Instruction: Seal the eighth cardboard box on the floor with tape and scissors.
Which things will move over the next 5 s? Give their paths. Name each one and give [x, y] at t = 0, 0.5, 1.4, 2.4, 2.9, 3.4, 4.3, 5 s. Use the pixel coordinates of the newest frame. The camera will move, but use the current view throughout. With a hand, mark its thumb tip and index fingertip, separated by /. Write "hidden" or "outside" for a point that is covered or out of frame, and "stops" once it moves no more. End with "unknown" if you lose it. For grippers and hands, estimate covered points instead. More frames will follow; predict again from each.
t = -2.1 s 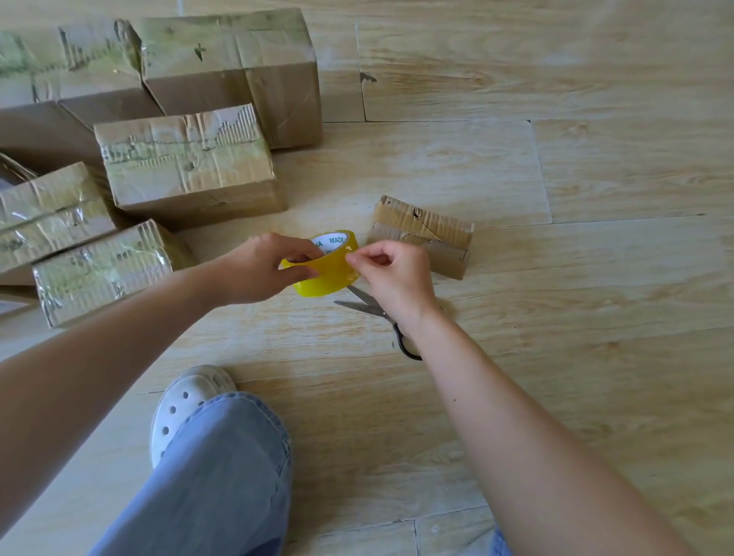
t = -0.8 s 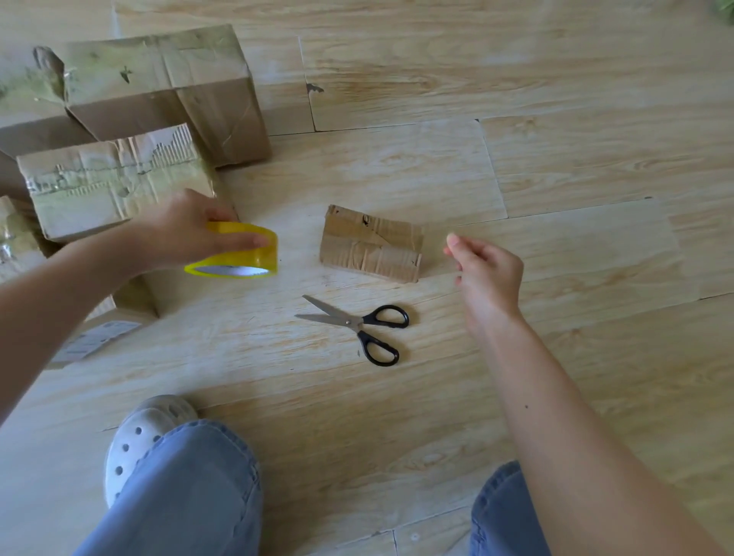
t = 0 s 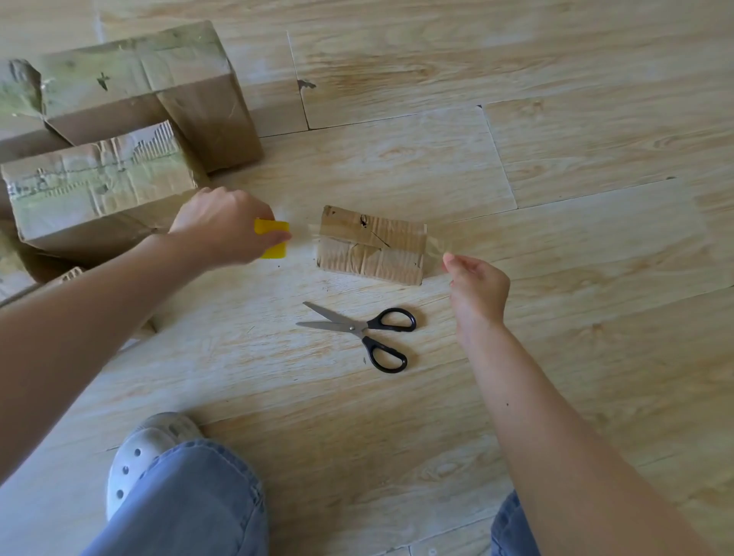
yellow tape roll: [262, 237] [289, 252] [290, 267] [264, 266] [259, 267] [256, 270] [250, 282] [233, 290]
black-handled scissors: [359, 329] [359, 329] [359, 329] [359, 328] [340, 354] [306, 308] [323, 328] [315, 319]
small cardboard box: [372, 245] [371, 246] [370, 250] [352, 251] stops
left hand: [292, 223]/[272, 228] [315, 240]/[288, 245] [314, 253]/[286, 266] [288, 249]/[289, 244] [284, 247]/[289, 245] [285, 252]/[287, 251] [304, 229]/[272, 261] [261, 271]/[269, 261]
right hand: [448, 252]/[444, 258] [428, 253]/[417, 251] [313, 288]/[319, 230] [384, 346]/[377, 317] [324, 388]/[357, 373] [280, 308]/[303, 351] [291, 347]/[336, 349] [326, 325]/[337, 319]

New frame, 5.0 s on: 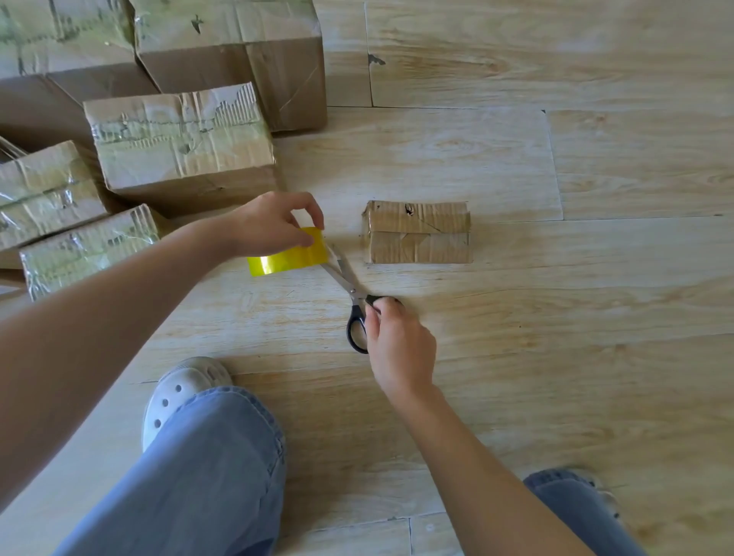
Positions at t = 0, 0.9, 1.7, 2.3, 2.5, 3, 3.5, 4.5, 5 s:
yellow tape roll: [288, 251] [299, 244] [317, 214] [335, 227] [339, 232] [326, 231] [324, 237] [309, 241] [315, 250]
black-handled scissors: [357, 293] [358, 295] [358, 295] [358, 295] [358, 295] [358, 295] [358, 296] [363, 279] [363, 287]
small cardboard box: [417, 233] [417, 233] [417, 233] [427, 239] [425, 242] [436, 241] [416, 237] stops
left hand: [317, 238]/[327, 229] [323, 224]/[277, 237] [362, 194]/[325, 197] [371, 210]/[330, 211] [374, 216]/[334, 217] [351, 240]/[348, 212] [350, 249]/[350, 223] [340, 243]/[342, 222] [350, 230]/[337, 228]
right hand: [368, 300]/[376, 297] [418, 204]/[412, 214] [459, 207]/[454, 215] [457, 216]/[481, 209] [432, 215]/[466, 175] [376, 256]/[394, 203] [360, 321]/[372, 306] [337, 284]/[356, 308] [335, 294]/[365, 320]

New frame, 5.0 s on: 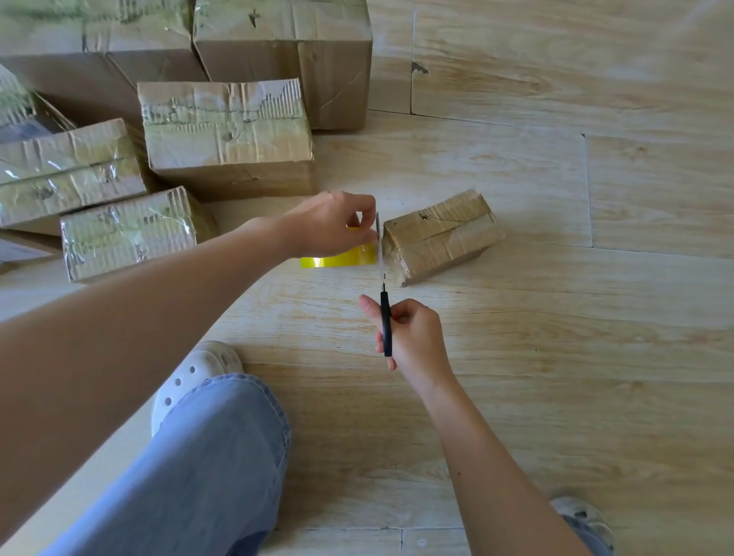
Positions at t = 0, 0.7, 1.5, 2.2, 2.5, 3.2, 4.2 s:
yellow tape roll: [341, 250] [349, 245] [345, 238] [348, 237] stops
black-handled scissors: [384, 292] [386, 289] [384, 290] [390, 302] [390, 304] [379, 313] [416, 327]
small cardboard box: [443, 237] [443, 237] [443, 237] [443, 237] [451, 245] [471, 259] [495, 272]
left hand: [377, 233]/[365, 230] [380, 233]/[368, 227] [367, 229]/[356, 218] [343, 253]/[350, 233] [406, 245]/[412, 222] [423, 241]/[448, 219] [447, 251]/[463, 218]
right hand: [357, 296]/[382, 325] [365, 288]/[378, 315] [359, 291]/[385, 324] [360, 324]/[401, 320] [360, 329]/[402, 320] [361, 341]/[400, 323] [460, 287]/[468, 263]

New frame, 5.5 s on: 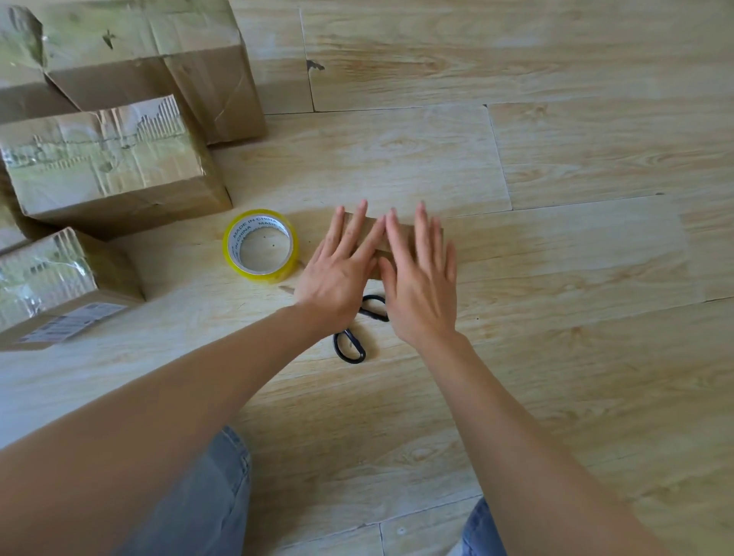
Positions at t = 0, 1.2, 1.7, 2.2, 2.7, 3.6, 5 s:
yellow tape roll: [260, 245] [262, 246] [272, 259] [280, 274] [279, 267] [213, 240] [267, 234]
left hand: [368, 255]/[375, 204] [264, 283]/[265, 267] [295, 266]/[291, 257] [296, 284]/[283, 279] [292, 282]/[295, 275] [257, 239]/[226, 240] [295, 220]/[276, 219]
right hand: [383, 256]/[402, 206] [330, 287]/[330, 267] [308, 262]/[299, 217] [322, 272]/[317, 266] [306, 251]/[312, 256] [393, 232]/[399, 225] [372, 268]/[400, 218]

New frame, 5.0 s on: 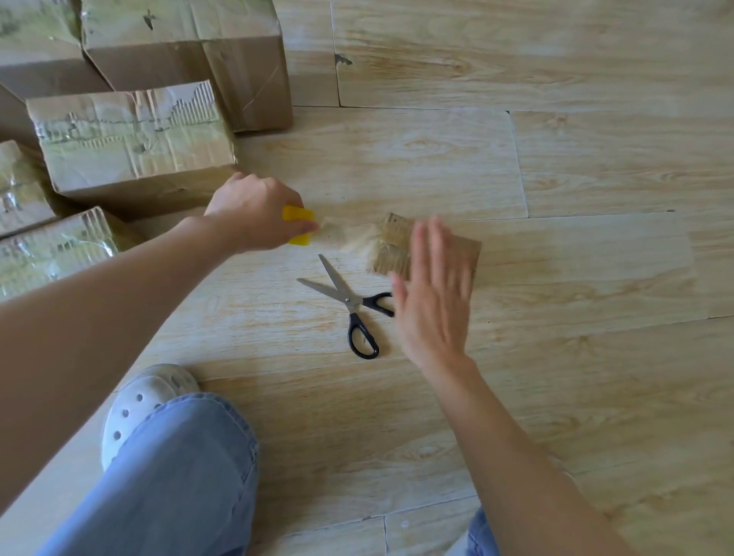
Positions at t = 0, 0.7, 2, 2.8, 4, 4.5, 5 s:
yellow tape roll: [292, 226] [271, 234] [289, 227] [313, 228] [297, 220] [300, 231] [312, 241]
small cardboard box: [424, 252] [413, 246] [390, 250] [390, 231] [373, 247] [383, 251] [383, 254]
left hand: [321, 213]/[300, 212] [300, 229]/[279, 229] [346, 226]/[299, 225] [332, 223]/[300, 227] [314, 241]/[327, 189] [317, 249]/[323, 202] [330, 256]/[333, 213]
right hand: [395, 266]/[427, 218] [374, 267]/[389, 186] [389, 299]/[423, 221] [385, 264]/[379, 176] [397, 285]/[417, 209] [409, 290]/[426, 222] [408, 291]/[427, 223]

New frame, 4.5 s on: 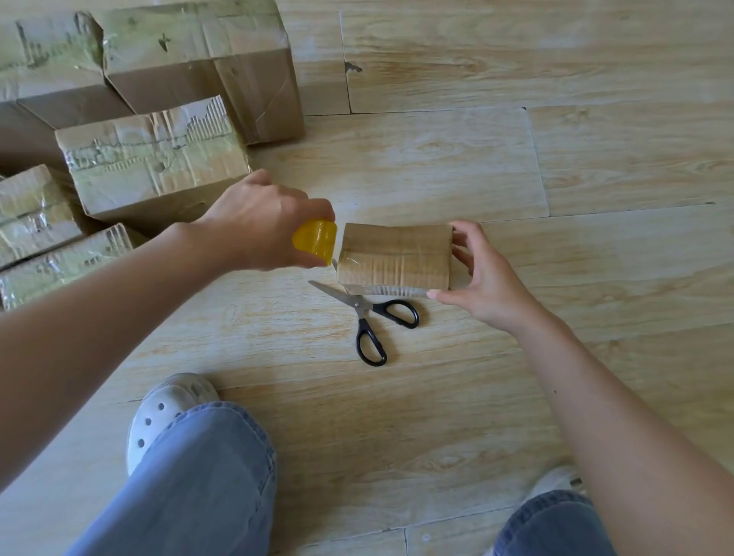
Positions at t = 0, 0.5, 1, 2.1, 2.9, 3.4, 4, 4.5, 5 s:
yellow tape roll: [312, 240] [324, 249] [323, 248] [313, 195] [299, 206] [320, 214] [346, 223] [350, 213] [326, 200]
small cardboard box: [395, 258] [395, 261] [391, 258] [379, 211] [390, 222] [399, 234] [404, 234] [405, 228] [384, 230]
left hand: [329, 258]/[334, 211] [343, 264]/[345, 220] [343, 263]/[337, 223] [339, 215]/[342, 161] [316, 240]/[321, 177] [334, 237]/[343, 184] [359, 243]/[366, 196] [367, 250]/[361, 188] [353, 222]/[355, 164]
right hand: [424, 296]/[439, 226] [423, 298]/[441, 227] [363, 297]/[382, 222] [376, 252]/[380, 175] [399, 264]/[410, 186] [407, 280]/[433, 204] [413, 280]/[443, 201] [382, 256]/[409, 177] [379, 246]/[411, 189]

